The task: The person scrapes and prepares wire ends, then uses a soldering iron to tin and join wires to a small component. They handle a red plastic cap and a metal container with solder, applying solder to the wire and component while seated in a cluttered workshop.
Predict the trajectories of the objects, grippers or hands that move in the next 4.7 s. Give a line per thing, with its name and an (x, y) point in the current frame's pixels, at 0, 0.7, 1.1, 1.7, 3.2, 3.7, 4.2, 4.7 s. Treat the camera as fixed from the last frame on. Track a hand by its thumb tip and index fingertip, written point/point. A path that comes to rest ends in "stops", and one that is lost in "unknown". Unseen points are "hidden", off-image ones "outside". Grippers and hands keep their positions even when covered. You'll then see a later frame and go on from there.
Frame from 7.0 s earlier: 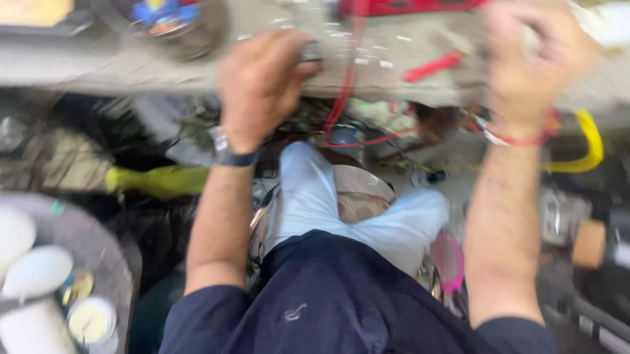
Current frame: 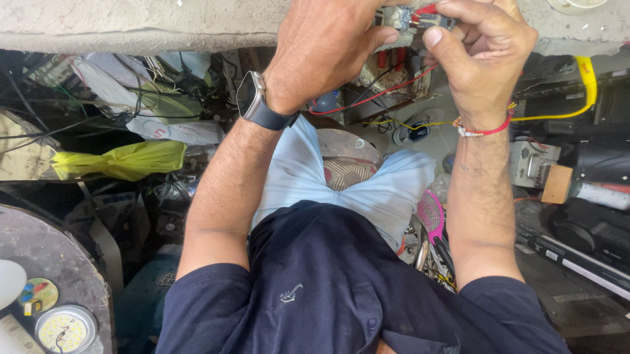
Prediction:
thin metal scraping tool: (431, 20) (430, 12) (429, 7) (431, 5) (431, 4) (434, 8) hidden hidden
right hand: (431, 31)/(444, 10) (450, 9)/(454, 5) (441, 18)/(436, 2) (440, 13)/outside (438, 20)/outside (446, 15)/outside outside outside

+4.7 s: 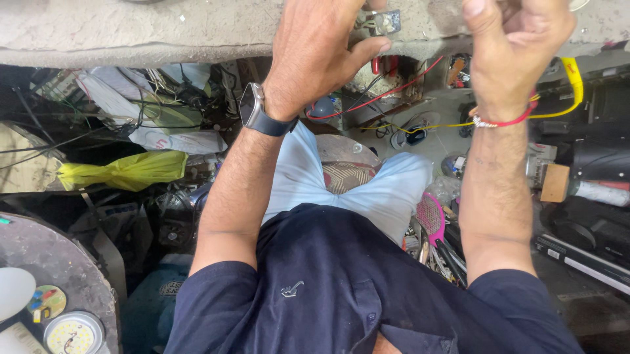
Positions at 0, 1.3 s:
small metal electrical component: (387, 22) (371, 17)

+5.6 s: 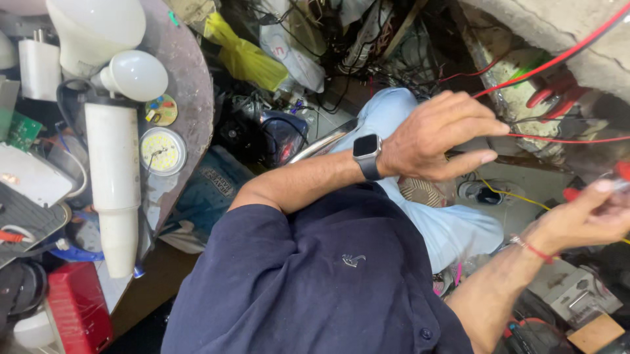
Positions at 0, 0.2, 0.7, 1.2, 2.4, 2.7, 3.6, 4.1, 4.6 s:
red solder wire spool: (602, 184) (503, 171) (451, 161) (465, 90) (393, 59) (416, 65) (584, 91) (590, 96) (600, 89)
left hand: (496, 157)/(512, 122) (474, 185)/(483, 135) (458, 183)/(462, 163) (479, 119)/(487, 81) (438, 67)/(433, 62) (473, 62)/(463, 56) outside/(627, 79) outside (623, 94)/(627, 76)
right hand: (614, 172)/(618, 178) (509, 175)/(520, 163) (473, 170)/(474, 169) (556, 113)/(554, 119) unknown

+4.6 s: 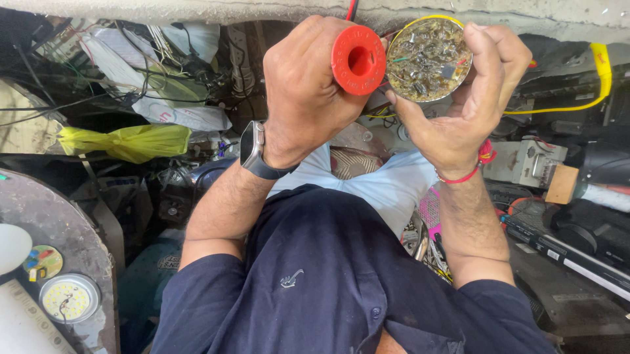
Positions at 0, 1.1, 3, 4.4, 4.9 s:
red solder wire spool: (358, 61) outside outside outside outside
round yellow flux tin: (428, 59) hidden outside stops
left hand: (378, 56)/(363, 45) outside outside outside outside
right hand: (392, 90)/(470, 30) (574, 78)/(547, 67) outside unknown

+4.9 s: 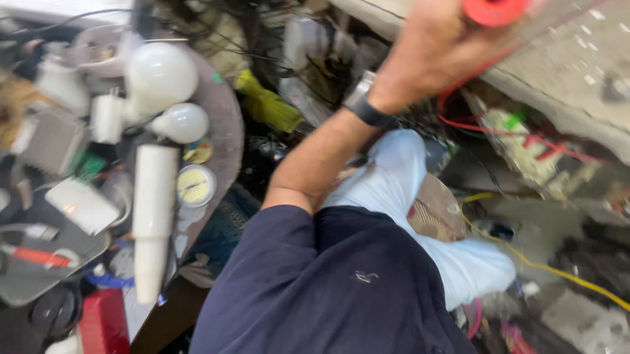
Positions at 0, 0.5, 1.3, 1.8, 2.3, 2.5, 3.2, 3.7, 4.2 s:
red solder wire spool: (494, 9) outside outside outside outside (511, 36) (528, 47) (533, 56) (529, 62)
left hand: (545, 36)/(529, 12) outside (436, 29)/outside (449, 22)/outside outside (527, 49)/(520, 9) (551, 66)/(540, 3) (541, 66)/(550, 12) (532, 72)/(543, 20)

